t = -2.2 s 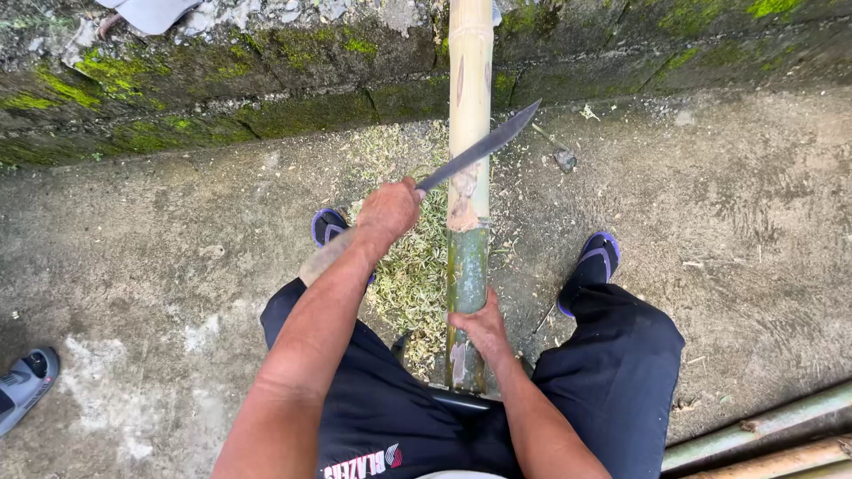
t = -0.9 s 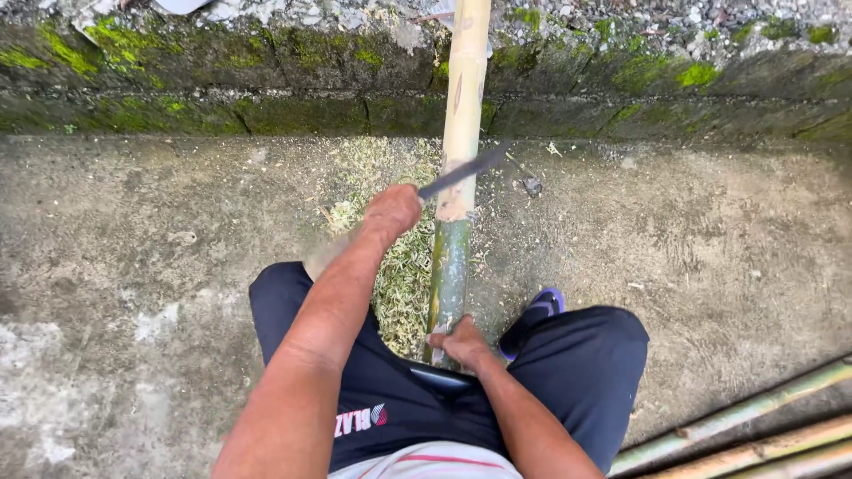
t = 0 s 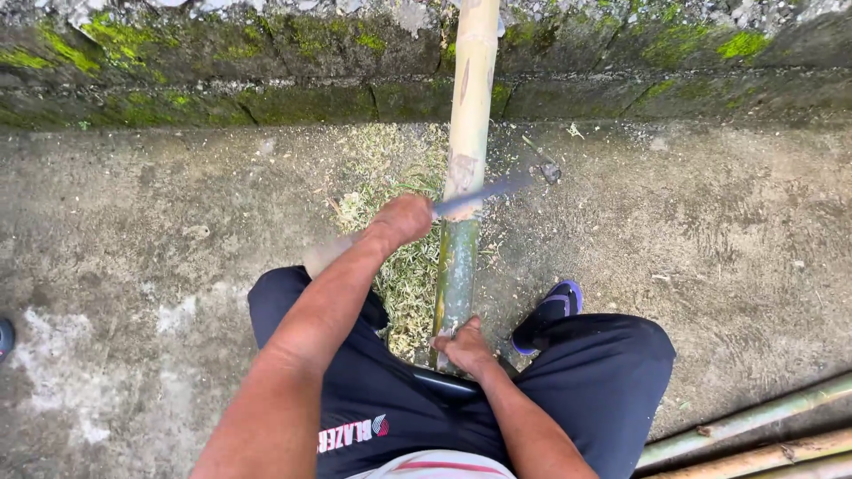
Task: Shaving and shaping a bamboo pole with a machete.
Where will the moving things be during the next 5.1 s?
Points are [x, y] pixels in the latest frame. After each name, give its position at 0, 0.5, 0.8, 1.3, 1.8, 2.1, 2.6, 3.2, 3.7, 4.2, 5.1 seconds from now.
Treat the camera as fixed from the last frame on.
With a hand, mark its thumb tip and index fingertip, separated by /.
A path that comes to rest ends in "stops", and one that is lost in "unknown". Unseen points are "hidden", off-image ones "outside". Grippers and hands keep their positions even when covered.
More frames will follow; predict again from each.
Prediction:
machete with wooden handle: [443, 208] [443, 178] [446, 197] [451, 158] [461, 192] [453, 184] [450, 183] [451, 212] [444, 189] [446, 199] [447, 202]
left hand: [421, 216]/[424, 218] [428, 192]/[424, 188] [430, 208]/[427, 212] [429, 176]/[430, 174] [446, 199]/[436, 204] [439, 199]/[434, 204] [435, 196]/[431, 201] [436, 218]/[435, 224] [430, 200]/[430, 201] [428, 204]/[432, 205] [429, 221]/[431, 218]

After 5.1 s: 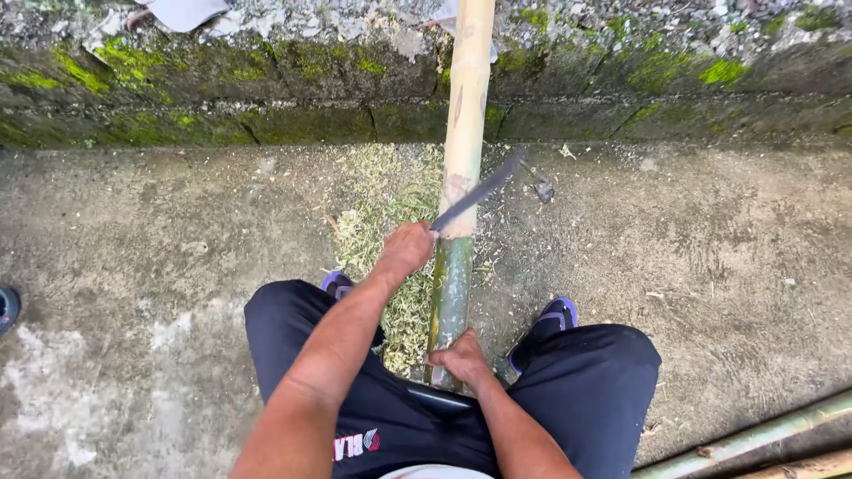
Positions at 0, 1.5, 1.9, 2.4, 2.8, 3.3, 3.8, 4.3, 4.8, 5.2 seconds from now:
machete with wooden handle: [443, 220] [426, 191] [433, 188] [439, 194] [438, 199] [418, 217] [434, 193] [448, 195] [452, 215] [457, 204]
partly shaved bamboo pole: [461, 193] [467, 138] [465, 139] [472, 143] [472, 162] [466, 183] [467, 184] [472, 198] [469, 200] [470, 207]
left hand: [425, 238]/[427, 235] [457, 217]/[433, 210] [463, 222]/[434, 206] [459, 225]/[439, 207] [459, 236]/[436, 216] [430, 230]/[426, 236] [432, 216]/[434, 226] [440, 201]/[425, 208] [437, 217]/[428, 225] [447, 208]/[431, 220]
right hand: [428, 359]/[461, 337] [458, 168]/[459, 165] [457, 161]/[458, 153] [458, 165]/[467, 158] [468, 232]/[494, 226] [429, 333]/[460, 311] [431, 331]/[466, 312] [432, 335]/[468, 315] stops

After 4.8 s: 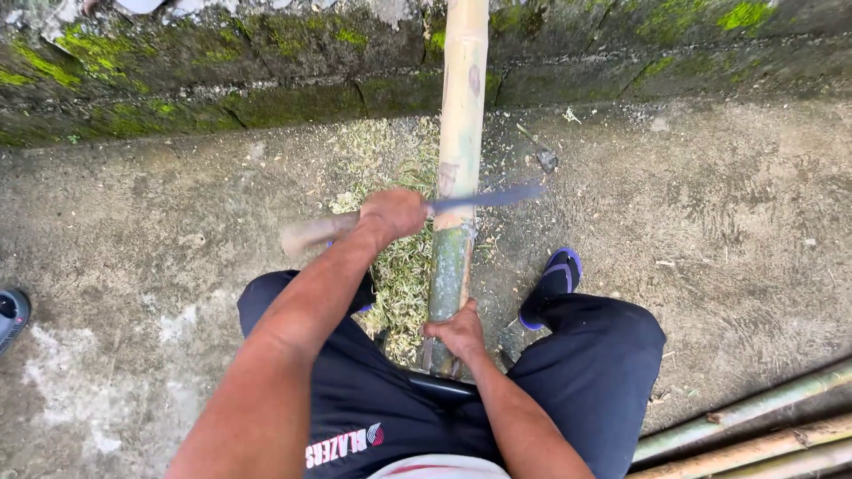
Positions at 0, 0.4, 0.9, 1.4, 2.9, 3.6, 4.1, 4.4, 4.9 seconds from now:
machete with wooden handle: [437, 206] [442, 194] [441, 206] [439, 207] [429, 194] [434, 200] [434, 206] [439, 224] [440, 204]
left hand: [420, 210]/[412, 218] [431, 199]/[416, 212] [427, 215]/[416, 221] [423, 217]/[411, 221] [423, 205]/[411, 209] [429, 208]/[420, 211] [429, 214]/[419, 217] [434, 230]/[424, 228] [435, 213]/[421, 222]

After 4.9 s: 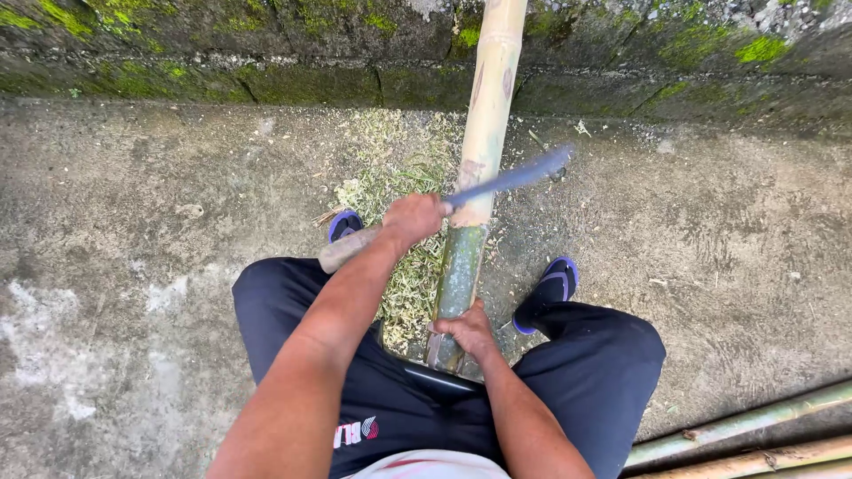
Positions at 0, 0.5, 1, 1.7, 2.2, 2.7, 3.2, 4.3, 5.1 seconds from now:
partly shaved bamboo pole: [477, 186] [471, 192] [474, 191] [470, 193] [468, 199] [469, 202] [468, 205] [473, 199] [467, 197]
left hand: [451, 208]/[435, 216] [447, 206]/[432, 212] [454, 197]/[439, 200] [450, 206]/[430, 215] [438, 226]/[431, 226] [450, 209]/[432, 219] [442, 209]/[432, 210] [452, 216]/[438, 220] [437, 224]/[428, 227]

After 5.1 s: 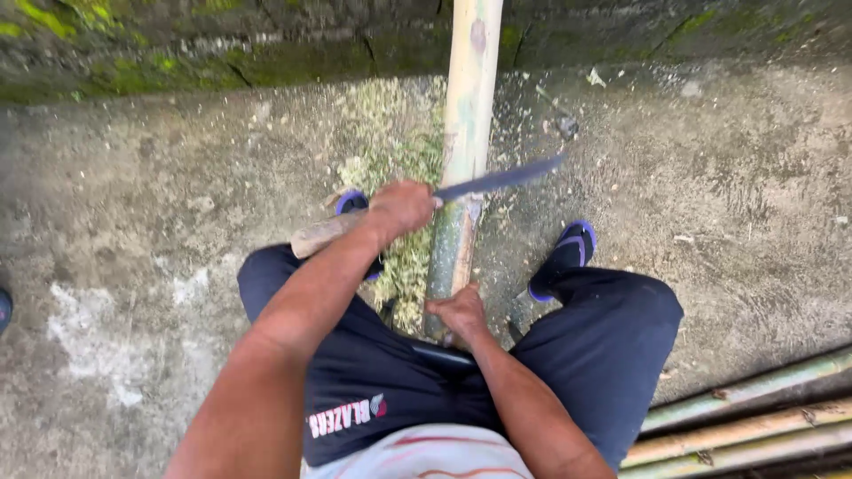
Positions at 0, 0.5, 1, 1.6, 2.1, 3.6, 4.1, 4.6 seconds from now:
machete with wooden handle: [446, 194] [448, 172] [457, 209] [455, 202] [465, 209] [382, 124] outside outside
partly shaved bamboo pole: [463, 173] [467, 178] [469, 176] [468, 173] [472, 159] [484, 84] [480, 69] [478, 78]
left hand: [430, 205]/[421, 207] [444, 183]/[432, 188] [446, 214]/[433, 218] [447, 207]/[435, 208] [454, 220]/[440, 225] [398, 77]/[389, 54] outside outside
right hand: [426, 310]/[469, 289] [425, 309]/[466, 290] [426, 307]/[467, 293] [433, 308]/[463, 288] [432, 307]/[451, 284] [473, 153]/[491, 144] [462, 137]/[478, 135] [463, 142]/[474, 142]

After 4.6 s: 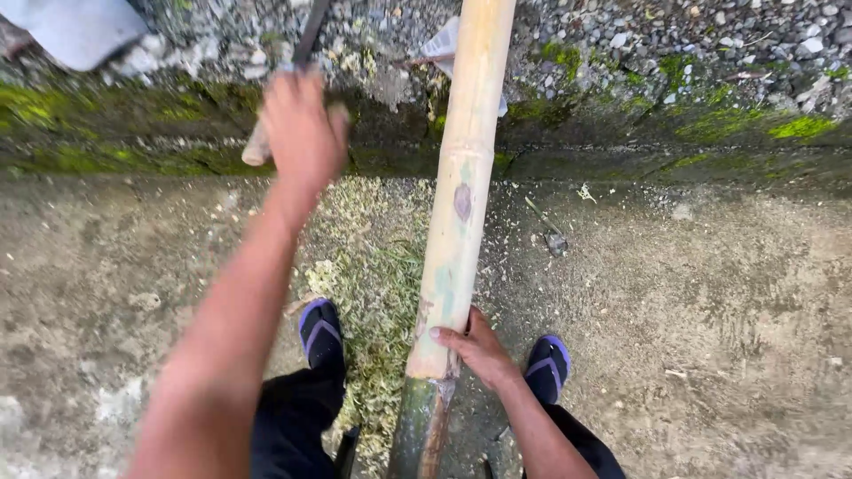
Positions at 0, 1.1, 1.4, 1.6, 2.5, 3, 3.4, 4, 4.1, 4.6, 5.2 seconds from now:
partly shaved bamboo pole: [455, 242] [459, 256] [467, 253] [460, 237] [475, 252] [474, 271] [469, 275] [455, 355] [451, 356] [451, 352] [456, 349]
left hand: [336, 110]/[312, 67] [460, 407]/[417, 344] [467, 379]/[432, 315] [466, 320]/[436, 269] [488, 332]/[441, 269] [480, 326]/[446, 294] [482, 325]/[449, 284] outside/[423, 472] outside/[422, 477] outside/[413, 454] outside/[435, 473]
right hand: [434, 331]/[450, 308] [440, 330]/[440, 300] [450, 300]/[451, 271] [454, 243]/[458, 221] [425, 448]/[441, 404] [422, 473]/[443, 423] [420, 453]/[443, 407] [420, 455]/[441, 422] [420, 458]/[438, 430] [415, 471]/[444, 435] [419, 475]/[447, 432]

